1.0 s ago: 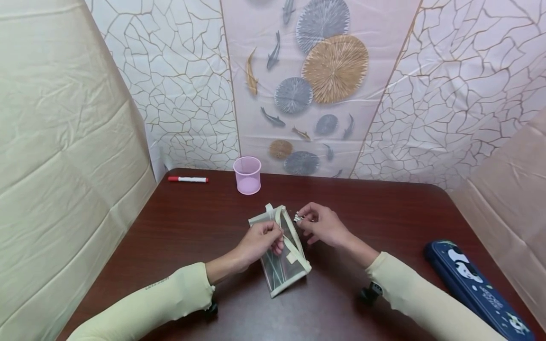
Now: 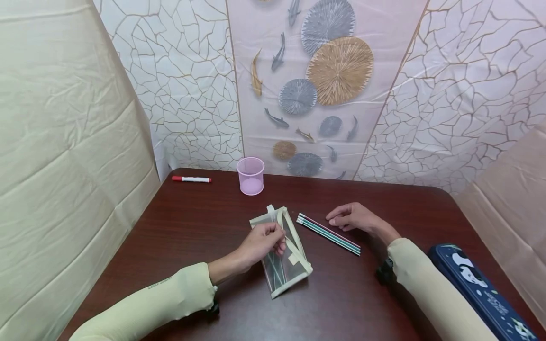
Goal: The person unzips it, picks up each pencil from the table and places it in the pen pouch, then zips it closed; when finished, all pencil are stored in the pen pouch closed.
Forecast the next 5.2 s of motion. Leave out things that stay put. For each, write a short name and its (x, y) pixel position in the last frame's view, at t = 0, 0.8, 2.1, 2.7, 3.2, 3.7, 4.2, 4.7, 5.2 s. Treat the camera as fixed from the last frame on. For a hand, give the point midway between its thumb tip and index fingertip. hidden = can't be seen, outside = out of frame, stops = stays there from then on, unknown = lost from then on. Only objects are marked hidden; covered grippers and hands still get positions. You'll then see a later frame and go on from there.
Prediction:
red striped pencil: (329, 230) (331, 229) (336, 222) (312, 215) (294, 231) (291, 238) (291, 238) (292, 238) hidden
right hand: (334, 220) (332, 224) (335, 217) (314, 207) (298, 224) (296, 231) (297, 234) (297, 230) (299, 227)

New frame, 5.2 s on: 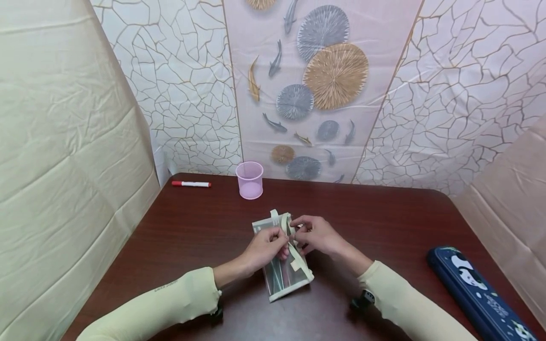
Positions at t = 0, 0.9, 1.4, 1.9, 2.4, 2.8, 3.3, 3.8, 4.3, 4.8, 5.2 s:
green striped pencil: (330, 241) (330, 241) (330, 241) (320, 238) (329, 238) (332, 236) (316, 221) (293, 230) (295, 240) (290, 244) hidden
right hand: (298, 230) (328, 226) (328, 231) (329, 231) (330, 232) (330, 230) (319, 211) (302, 221) (299, 236) (294, 242) (295, 239)

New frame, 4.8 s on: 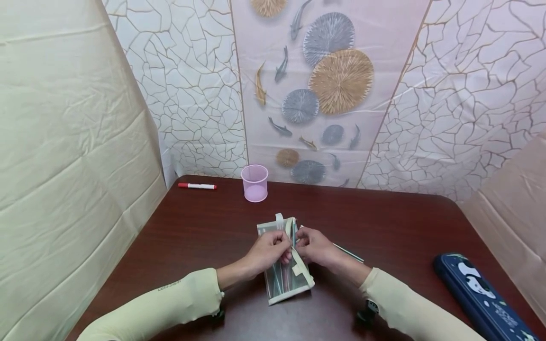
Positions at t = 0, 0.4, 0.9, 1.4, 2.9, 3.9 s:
green striped pencil: (343, 249) (343, 249) (343, 249) (343, 249) (329, 240) (321, 227)
right hand: (298, 245) (299, 242) (314, 222) (326, 224) (329, 233) (325, 221)

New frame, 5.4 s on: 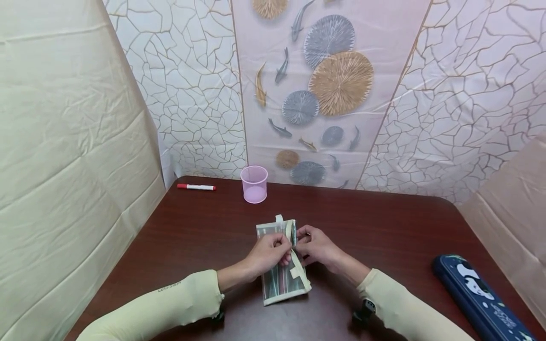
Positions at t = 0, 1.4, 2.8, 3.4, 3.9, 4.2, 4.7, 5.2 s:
dark striped pencil: (331, 246) (331, 246) (333, 244) (317, 228) (303, 234) (298, 240) (295, 246) hidden
right hand: (301, 242) (331, 234) (330, 238) (321, 217) (308, 229) (303, 239) (302, 244) (299, 245)

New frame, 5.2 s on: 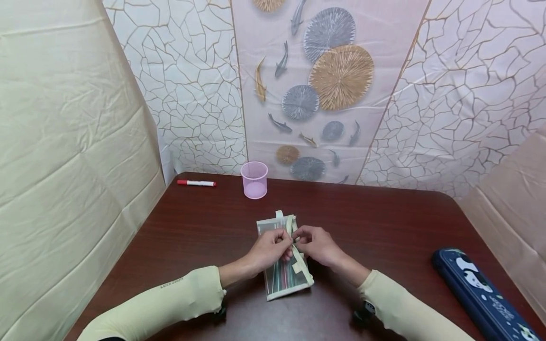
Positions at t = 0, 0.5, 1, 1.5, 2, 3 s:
clear mesh pen pouch with cream trim: (285, 259) (279, 255) (276, 252) (276, 248) (278, 236) (282, 235)
left hand: (297, 244) (291, 239) (288, 236) (289, 236) (299, 262) (298, 264)
right hand: (300, 240) (310, 254) (306, 268) (304, 269) (306, 256) (308, 233)

